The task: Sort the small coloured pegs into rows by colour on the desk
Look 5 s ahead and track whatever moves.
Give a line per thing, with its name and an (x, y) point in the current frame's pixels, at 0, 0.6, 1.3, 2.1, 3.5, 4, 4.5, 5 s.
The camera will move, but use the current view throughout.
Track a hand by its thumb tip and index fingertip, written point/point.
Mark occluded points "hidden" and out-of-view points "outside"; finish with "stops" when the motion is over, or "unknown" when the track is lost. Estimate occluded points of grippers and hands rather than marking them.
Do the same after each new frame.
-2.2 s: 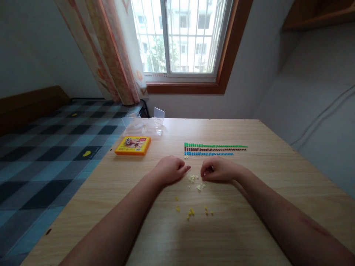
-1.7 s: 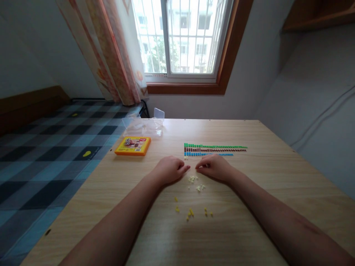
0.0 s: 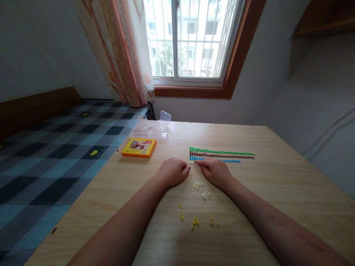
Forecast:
small cream peg: hidden hidden hidden hidden hidden (203, 195) (212, 182) (206, 181)
left hand: (190, 168)/(183, 175) (190, 169)/(184, 175) (190, 171)/(184, 176) (196, 191)/(184, 187) (199, 188)/(186, 187) stops
right hand: (200, 165)/(194, 163) (200, 165)/(194, 163) (200, 164)/(195, 162) (206, 183)/(205, 185) (209, 182)/(208, 182) (208, 198)/(204, 200) (216, 183)/(213, 184) (208, 182)/(205, 182)

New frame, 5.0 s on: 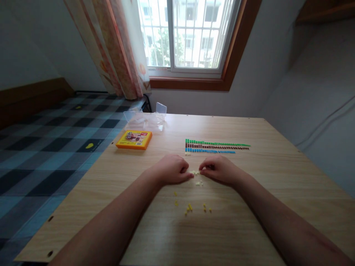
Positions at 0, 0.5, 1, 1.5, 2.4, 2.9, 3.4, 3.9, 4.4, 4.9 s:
small cream peg: (200, 171) (199, 171) (199, 162) (198, 160) (192, 154) stops
left hand: (192, 176)/(180, 177) (184, 169)/(177, 172) (184, 156)/(174, 160) (180, 146)/(173, 154) (182, 145)/(174, 156) stops
right hand: (203, 172)/(200, 172) (203, 172)/(199, 172) (203, 164)/(199, 165) (202, 161)/(197, 161) (194, 154)/(193, 156) stops

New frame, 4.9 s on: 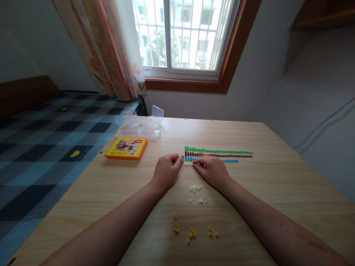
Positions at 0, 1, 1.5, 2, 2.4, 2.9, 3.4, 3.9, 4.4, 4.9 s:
small cream peg: hidden (200, 184) (201, 181) (197, 165) stops
small cream peg: hidden hidden (186, 180) (188, 177) (188, 178) (186, 177) (186, 177) (198, 166) stops
left hand: (182, 157)/(175, 168) (190, 190)/(178, 186) (182, 183)/(180, 181) (185, 177)/(186, 178) (185, 180)/(186, 179) (181, 178)/(185, 178) (180, 178)/(180, 178) (182, 175)/(177, 176) stops
right hand: (195, 165)/(192, 165) (204, 183)/(201, 187) (205, 182)/(204, 183) (198, 165)/(197, 167) (197, 165)/(196, 166) (198, 164)/(196, 164) (191, 178)/(188, 180) (201, 169)/(199, 171) (200, 165)/(199, 167) (200, 165)/(198, 166)

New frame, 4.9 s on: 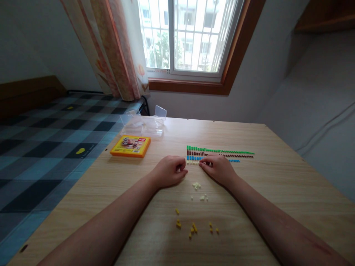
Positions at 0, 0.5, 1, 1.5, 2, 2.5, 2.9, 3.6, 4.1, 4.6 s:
small cream peg: hidden hidden hidden (199, 185) (204, 164) (202, 164) stops
small cream peg: hidden hidden hidden hidden (193, 183) (194, 183) (194, 177) (194, 177) (205, 164) (204, 164)
left hand: (184, 172)/(179, 173) (184, 172)/(179, 173) (185, 173)/(180, 174) (192, 186)/(190, 182) (188, 183)/(193, 185) (189, 184)/(193, 186) (192, 177)/(193, 180) (189, 176)/(192, 179) stops
right hand: (201, 164)/(200, 165) (201, 164)/(200, 165) (202, 166)/(199, 167) (203, 186)/(201, 188) (206, 164)/(205, 166) (205, 163)/(203, 165) (204, 163)/(203, 165) (199, 178)/(196, 180) (207, 164)/(206, 167) (206, 164)/(205, 167)

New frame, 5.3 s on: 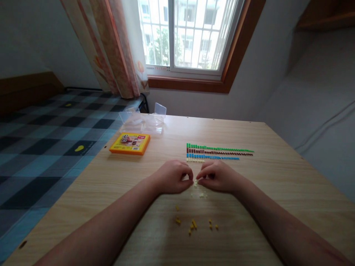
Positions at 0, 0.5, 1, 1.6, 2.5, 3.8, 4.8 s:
small cream peg: hidden (196, 181) (197, 179) (196, 176) (196, 175) (206, 161) (206, 161)
left hand: (189, 182)/(192, 184) (195, 186)/(194, 186) (188, 178)/(194, 180) (187, 177)/(193, 179) (191, 175)/(194, 177) (191, 174)/(194, 175) (188, 175)/(195, 177)
right hand: (201, 181)/(197, 183) (202, 179)/(197, 183) (203, 179)/(198, 182) (203, 177)/(197, 178) (200, 175)/(197, 177) (208, 161)/(206, 162) (203, 180)/(200, 183)

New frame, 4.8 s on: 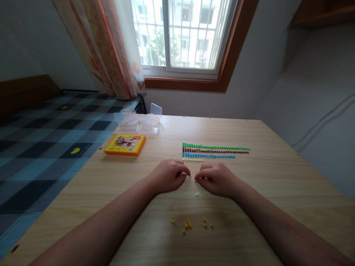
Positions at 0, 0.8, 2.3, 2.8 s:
small cream peg: (195, 180) (205, 161) stops
small cream peg: hidden (189, 176) (192, 175) (208, 161)
right hand: (199, 179)/(195, 183) (208, 160)/(205, 162) (197, 174)/(195, 177) (210, 161)/(208, 163)

